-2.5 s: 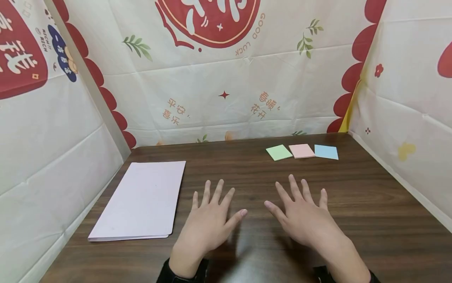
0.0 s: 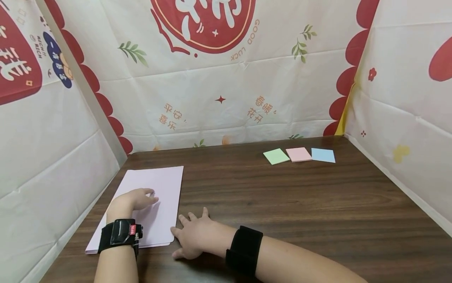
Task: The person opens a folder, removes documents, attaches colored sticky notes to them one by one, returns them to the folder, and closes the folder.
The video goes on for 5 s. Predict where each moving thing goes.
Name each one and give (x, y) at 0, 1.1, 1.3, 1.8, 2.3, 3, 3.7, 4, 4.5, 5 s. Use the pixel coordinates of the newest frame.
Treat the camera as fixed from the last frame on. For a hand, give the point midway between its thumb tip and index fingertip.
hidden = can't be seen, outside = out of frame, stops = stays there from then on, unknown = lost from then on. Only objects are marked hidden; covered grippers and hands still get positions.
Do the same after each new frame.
pink folder: (141, 207) (171, 206) (180, 206) (192, 206) (199, 206) (224, 206) (234, 205) (234, 205) (238, 204) (240, 203)
left hand: (163, 196) (192, 199) (204, 202) (217, 199) (224, 204) (250, 214) (267, 234) (268, 234) (262, 242) (261, 247)
right hand: (177, 244) (208, 254) (217, 253) (228, 246) (236, 240) (248, 229) (272, 234) (272, 234) (278, 231) (284, 231)

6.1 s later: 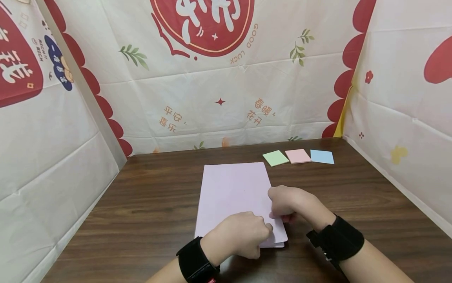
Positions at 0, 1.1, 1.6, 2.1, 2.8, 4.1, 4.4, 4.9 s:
pink folder: (239, 203) (240, 200) (230, 200) (219, 200) (209, 202) (205, 201) stops
left hand: (264, 243) (279, 201) (255, 189) (235, 183) (212, 174) (214, 185) (210, 187) (218, 197)
right hand: (279, 213) (278, 175) (269, 216) (273, 227) (277, 230) unknown

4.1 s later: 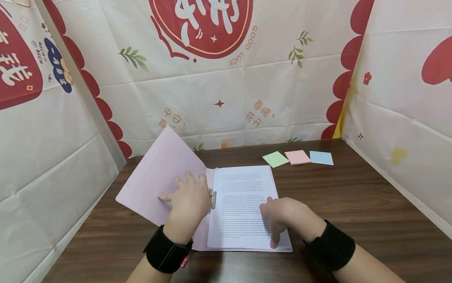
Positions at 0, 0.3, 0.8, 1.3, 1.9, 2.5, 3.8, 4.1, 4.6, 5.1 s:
left hand: (214, 187) (209, 189) (218, 199) (221, 212) (219, 213) (213, 210) (219, 214) (218, 215) (215, 213) (215, 213)

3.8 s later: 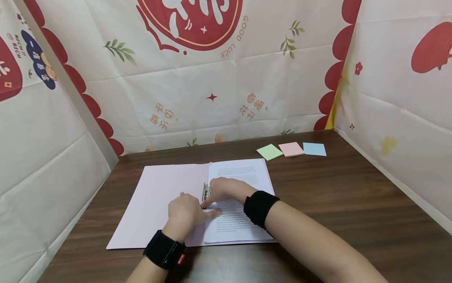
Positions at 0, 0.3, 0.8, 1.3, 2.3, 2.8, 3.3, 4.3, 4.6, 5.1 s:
right hand: (215, 202) (215, 202) (219, 201) (218, 202) (219, 199) (217, 197) (216, 192) (218, 187) (218, 187) (222, 196)

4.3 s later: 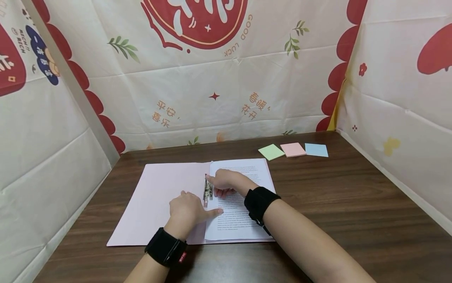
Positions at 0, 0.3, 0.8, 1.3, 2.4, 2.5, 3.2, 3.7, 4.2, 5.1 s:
pink folder: (201, 200) (201, 200) (201, 200) (201, 200) (201, 200) (200, 201) (199, 200) (175, 201) (124, 204) (111, 206)
left hand: (212, 207) (211, 206) (213, 207) (212, 208) (173, 200) (162, 200) (143, 199) (120, 185) (66, 165) (86, 167)
right hand: (219, 186) (219, 186) (223, 195) (240, 207) (245, 222) stops

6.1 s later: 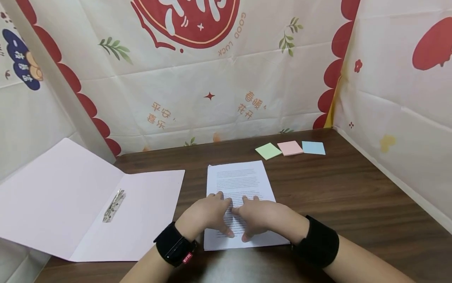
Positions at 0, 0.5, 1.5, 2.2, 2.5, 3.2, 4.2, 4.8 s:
green sticky note pad: (268, 151) (268, 151) (266, 152) (274, 165) (278, 168) (285, 175) (220, 167) (229, 175)
left hand: (239, 219) (239, 221) (238, 220) (238, 219) (239, 218) (241, 211) (221, 145) (235, 157)
right hand: (244, 226) (244, 226) (274, 150) (279, 171) (282, 171) (294, 168) (230, 182) (244, 175)

